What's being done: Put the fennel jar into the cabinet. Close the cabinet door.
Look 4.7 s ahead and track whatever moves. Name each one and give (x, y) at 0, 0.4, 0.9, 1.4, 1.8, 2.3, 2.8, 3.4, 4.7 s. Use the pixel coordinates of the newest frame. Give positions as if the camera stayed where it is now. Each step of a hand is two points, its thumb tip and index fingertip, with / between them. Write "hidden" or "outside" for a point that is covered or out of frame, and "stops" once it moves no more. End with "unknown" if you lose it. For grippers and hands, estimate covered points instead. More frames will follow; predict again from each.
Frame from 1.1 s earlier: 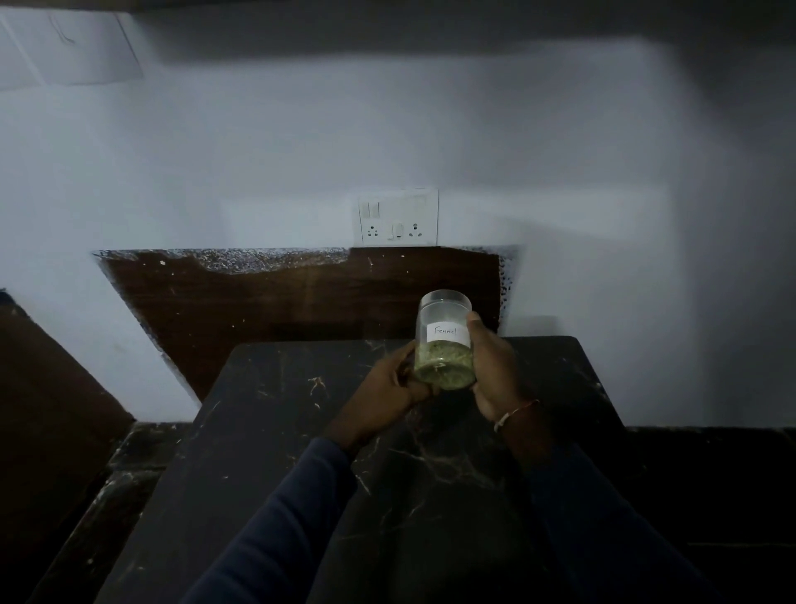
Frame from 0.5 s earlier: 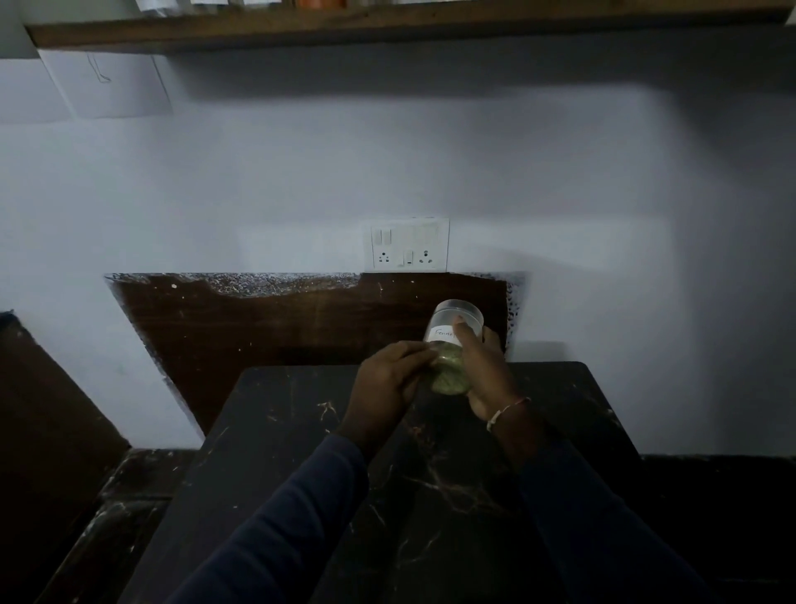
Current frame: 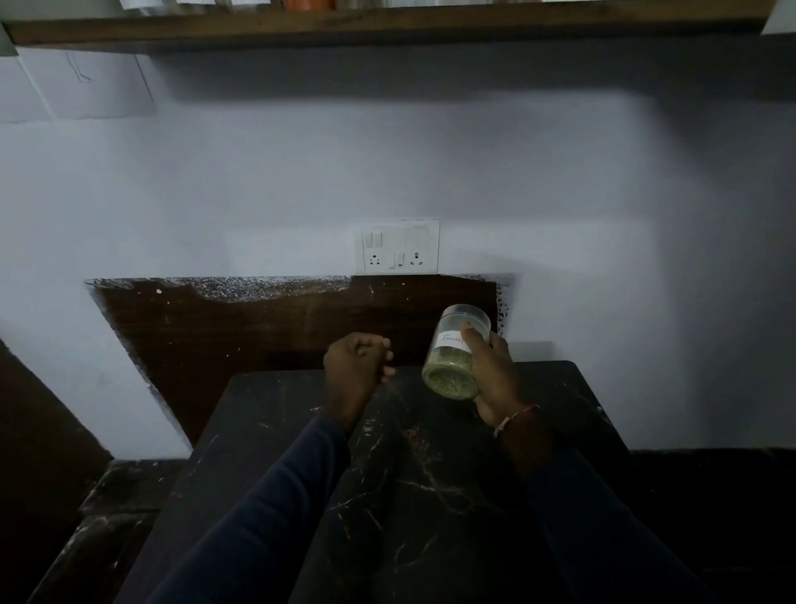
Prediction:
glass fennel jar with metal lid: (456, 352) (457, 357) (451, 319) (500, 188) outside outside outside outside hidden
left hand: (380, 345)/(383, 341) (372, 356)/(374, 360) (445, 356)/(446, 306) (480, 205)/(468, 158) outside outside/(508, 9) (553, 7)/(520, 35) (557, 1)/(520, 19) unknown
right hand: (464, 328)/(474, 328) (464, 332)/(474, 331) (452, 294)/(465, 293) (511, 151)/(504, 161) outside outside outside outside unknown

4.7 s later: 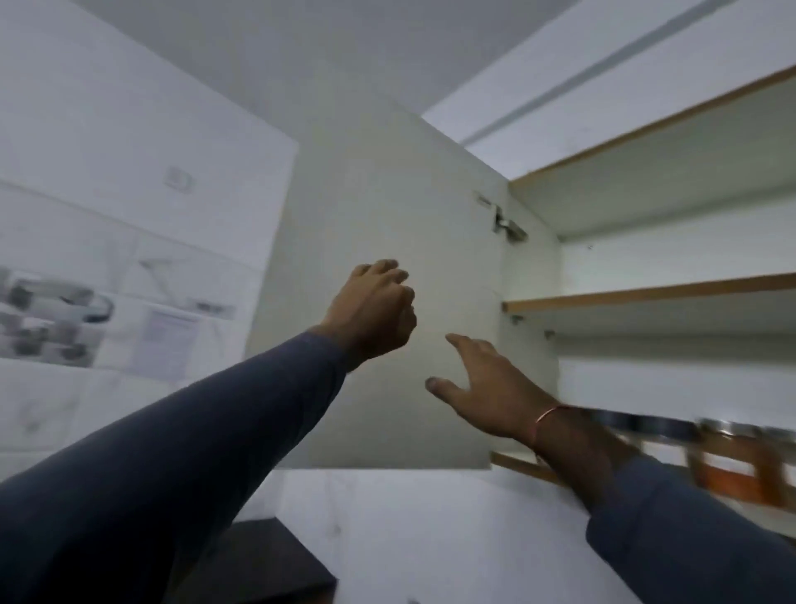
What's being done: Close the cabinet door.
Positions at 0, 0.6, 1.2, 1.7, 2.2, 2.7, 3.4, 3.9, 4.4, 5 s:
wood-grain cabinet door with white inside: (379, 286) (384, 299) (567, 298) (606, 339) (617, 340) (608, 331) stops
left hand: (408, 307)/(404, 304) (297, 260)/(303, 250) (721, 346)/(642, 248) outside outside outside unknown
right hand: (426, 377)/(444, 330) (302, 280)/(319, 252) (649, 255)/(643, 259) outside outside unknown

